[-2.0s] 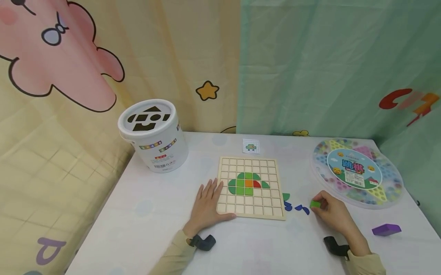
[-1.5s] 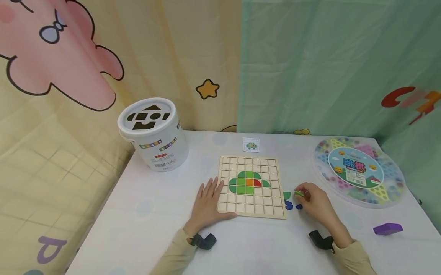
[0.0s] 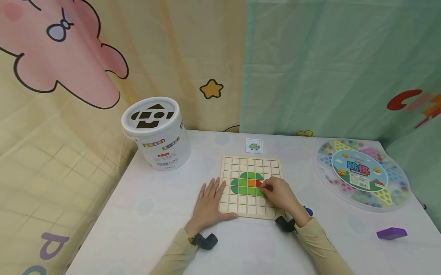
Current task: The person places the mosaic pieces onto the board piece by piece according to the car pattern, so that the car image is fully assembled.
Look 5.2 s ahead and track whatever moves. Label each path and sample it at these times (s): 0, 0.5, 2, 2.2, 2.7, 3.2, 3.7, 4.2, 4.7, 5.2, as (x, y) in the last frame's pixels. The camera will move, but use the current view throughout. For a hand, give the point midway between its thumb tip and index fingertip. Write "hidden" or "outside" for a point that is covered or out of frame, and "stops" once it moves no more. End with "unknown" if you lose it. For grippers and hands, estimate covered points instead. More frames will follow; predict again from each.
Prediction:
dark green quarter-circle tile: hidden hidden (289, 196) (289, 196) (294, 193) (296, 194) (293, 192) (273, 193) (269, 192) (268, 192)
right hand: (260, 192) (261, 193) (291, 198) (288, 198) (292, 196) (294, 196) (292, 193) (274, 194) (270, 191) (271, 193)

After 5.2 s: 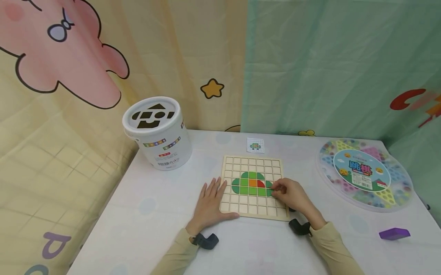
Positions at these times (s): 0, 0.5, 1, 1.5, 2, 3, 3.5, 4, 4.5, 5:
blue semicircle tile: (292, 204) (292, 204) (292, 204) (292, 204) (293, 199) (295, 197) (295, 194) (291, 192) (269, 193) (248, 195)
blue semicircle tile: (293, 209) (293, 209) (293, 209) (292, 208) (294, 202) hidden hidden hidden hidden (301, 201)
right hand: (272, 193) (273, 195) (288, 191) (294, 204) (294, 203) (293, 199) (294, 197) (293, 196) (271, 197) (251, 198)

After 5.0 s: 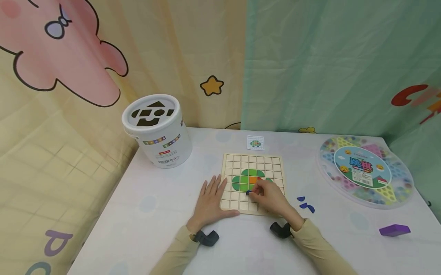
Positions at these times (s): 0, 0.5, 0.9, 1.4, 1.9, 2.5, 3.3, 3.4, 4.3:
right hand: (251, 196) (246, 198) (244, 198) (243, 197) (244, 197) (244, 197) (249, 198) (256, 198) (300, 201)

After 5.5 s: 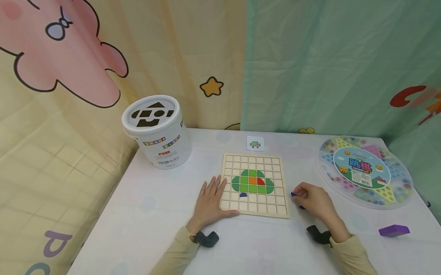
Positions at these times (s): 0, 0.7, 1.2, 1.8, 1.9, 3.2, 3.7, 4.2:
blue semicircle tile: (294, 194) (252, 198) (243, 196) stops
right hand: (293, 198) (252, 201) (243, 198) stops

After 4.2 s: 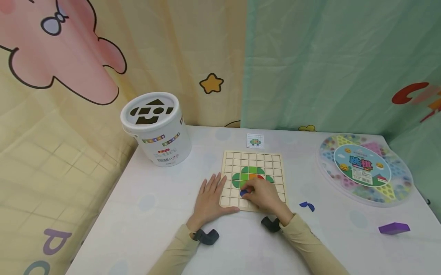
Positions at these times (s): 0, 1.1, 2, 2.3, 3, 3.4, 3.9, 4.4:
blue semicircle tile: (311, 207) (311, 207) (307, 200) (304, 196) (302, 194) stops
blue semicircle tile: (304, 204) (304, 204) (300, 200) (296, 197) (294, 196) hidden hidden hidden
right hand: (241, 195) (300, 197) (302, 202) (301, 199) (295, 194) stops

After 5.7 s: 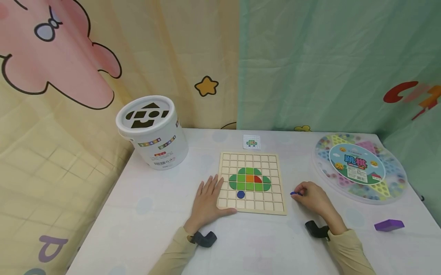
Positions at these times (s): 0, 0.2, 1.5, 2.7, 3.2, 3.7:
blue semicircle tile: (294, 193) (294, 193) (273, 193) (258, 194) stops
right hand: (294, 196) (294, 196) (272, 197) (259, 198) (261, 197) (294, 193)

